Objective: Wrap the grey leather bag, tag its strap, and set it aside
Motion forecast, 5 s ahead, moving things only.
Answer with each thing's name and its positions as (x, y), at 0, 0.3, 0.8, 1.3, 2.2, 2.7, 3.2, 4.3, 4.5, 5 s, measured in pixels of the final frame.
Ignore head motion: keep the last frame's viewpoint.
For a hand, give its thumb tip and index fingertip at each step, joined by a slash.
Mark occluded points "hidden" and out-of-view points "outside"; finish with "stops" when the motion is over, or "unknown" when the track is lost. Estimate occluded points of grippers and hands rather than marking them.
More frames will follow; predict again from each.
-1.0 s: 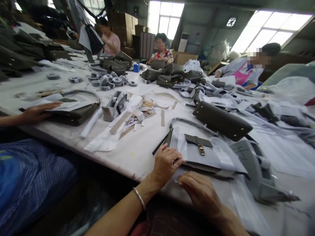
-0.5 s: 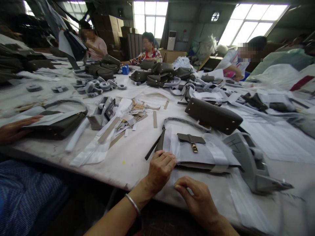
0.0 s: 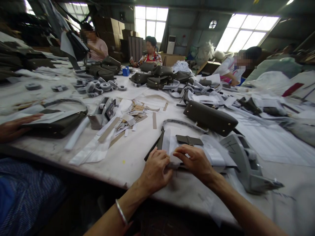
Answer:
grey leather handbag: (194, 148) (193, 150) (193, 149) (188, 149) (189, 147) (188, 148) (193, 150) (189, 153) (191, 153) (188, 150)
piece of clear tape: hidden hidden hidden hidden (268, 164) (278, 191) (239, 159) (166, 152) (167, 151) hidden
left hand: (170, 166)/(172, 164) (172, 156)/(171, 160) (175, 162)/(179, 158) (175, 164)/(180, 158) (179, 163)/(181, 158) (179, 163)/(180, 157) (176, 165)/(179, 159) (174, 163)/(178, 157) stops
right hand: (175, 153)/(175, 156) (174, 148)/(174, 151) (173, 150)/(175, 152) (236, 142)/(235, 140) (268, 163)/(268, 160) (279, 194)/(278, 194) (230, 162)/(231, 161) (168, 149)/(170, 153) (170, 152)/(170, 150) (171, 135)/(170, 129)

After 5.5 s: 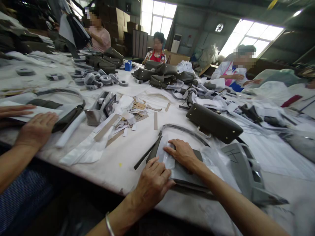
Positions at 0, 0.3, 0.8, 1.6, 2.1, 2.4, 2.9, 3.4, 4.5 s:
grey leather handbag: (185, 165) (179, 175) (183, 172) (179, 173) (179, 173) (180, 173) (184, 175) stops
brown hang tag: hidden hidden hidden hidden (130, 123) (133, 122) (175, 144) (178, 139) (164, 142)
left hand: (173, 180)/(171, 178) (163, 193)/(163, 185) (160, 161)/(159, 161) (124, 125)/(123, 126) (130, 125)/(129, 125) (136, 121)/(133, 123) (184, 142)/(179, 137) (184, 140)/(181, 139) (175, 137)/(174, 138)
right hand: (165, 148)/(168, 144) (164, 159)/(165, 146) (170, 157)/(170, 149) (170, 156)/(170, 150) (170, 155)/(170, 150) (170, 155)/(170, 149) (174, 148)/(172, 143) (187, 134)/(183, 137) (183, 132)/(183, 134)

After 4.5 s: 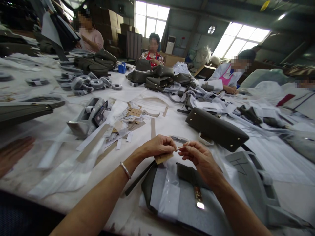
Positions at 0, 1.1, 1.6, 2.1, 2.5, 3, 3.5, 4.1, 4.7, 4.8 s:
brown hang tag: (164, 157) (172, 152) (165, 146) (167, 146) (166, 144) (164, 143) (162, 141) (167, 141) stops
left hand: (178, 152)/(175, 151) (173, 140)/(170, 139) (162, 146)/(165, 141) (169, 147)/(171, 147) (167, 145)/(168, 147) (164, 146)/(165, 147) (161, 136)/(161, 138) (163, 137)/(162, 138) (167, 139)/(166, 140) (168, 140)/(168, 141)
right hand: (186, 146)/(185, 147) (199, 136)/(198, 144) (175, 149)/(172, 151) (174, 151)/(169, 152) (173, 148)/(169, 151) (172, 148)/(170, 152) (168, 146)/(169, 146) (167, 144)/(168, 144) (165, 145)/(172, 151) (165, 146)/(172, 152)

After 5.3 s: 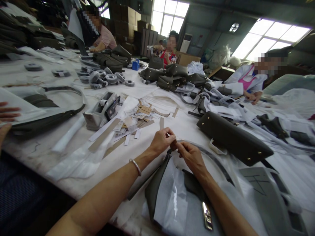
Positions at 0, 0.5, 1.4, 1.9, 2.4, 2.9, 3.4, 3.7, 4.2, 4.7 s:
grey leather handbag: (190, 203) (190, 203) (190, 203) (191, 202) (189, 200) (190, 202) (188, 199) (185, 191) stops
brown hang tag: (174, 145) (174, 148) (167, 135) (160, 139) (164, 145) (161, 144) (161, 144) hidden hidden hidden
brown and white cardboard strip: (162, 124) (162, 124) (162, 124) (162, 124) (162, 124) (156, 123) (162, 128) (185, 140) (192, 141) (190, 140)
left hand: (174, 137)/(173, 138) (178, 140)/(177, 141) (169, 130)/(164, 132) (163, 134)/(161, 133) (168, 137)/(165, 134) (157, 130)/(157, 128) (160, 128)/(163, 128) (175, 144)/(177, 144) (180, 148)/(178, 144) (180, 146)/(178, 144)
right hand: (176, 144)/(175, 150) (175, 146)/(176, 152) (182, 142)/(182, 141) (180, 146)/(181, 143) (178, 146)/(180, 142) (179, 147)/(180, 142) (180, 143)/(183, 139) (182, 141)/(183, 137) (183, 142)/(184, 140) (179, 144)/(179, 140)

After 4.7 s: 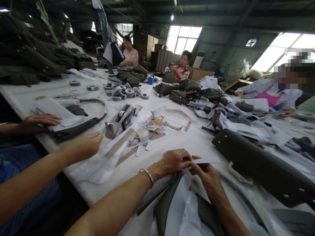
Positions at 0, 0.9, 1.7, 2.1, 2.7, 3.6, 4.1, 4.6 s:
brown and white cardboard strip: (205, 161) (203, 162) (197, 164) (199, 164) (197, 160) (194, 163) (198, 164) (198, 164)
left hand: (193, 165)/(191, 162) (190, 161)/(191, 159) (194, 169)/(195, 164) (190, 163)/(194, 163) (188, 157)/(190, 160) (197, 164)/(194, 164) (193, 162)/(191, 161) (192, 162)/(189, 163)
right hand: (192, 162)/(192, 158) (191, 162)/(191, 159) (189, 168)/(187, 169) (188, 167)/(185, 167) (202, 161)/(194, 164) (198, 165)/(193, 168) (203, 163)/(196, 164) (203, 163)/(193, 163)

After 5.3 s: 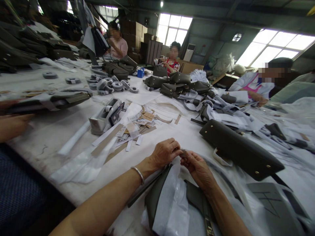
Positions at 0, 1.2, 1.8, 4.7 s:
grey leather handbag: (187, 206) (187, 206) (187, 206) (181, 172)
brown and white cardboard strip: (182, 153) (179, 151) (174, 143) (185, 139)
left hand: (182, 151)/(178, 151) (184, 155)/(184, 153) (181, 152)/(184, 150) (158, 90)/(155, 89)
right hand: (188, 153)/(183, 154) (186, 154)/(183, 156) (184, 154)/(183, 151) (183, 159)/(184, 166)

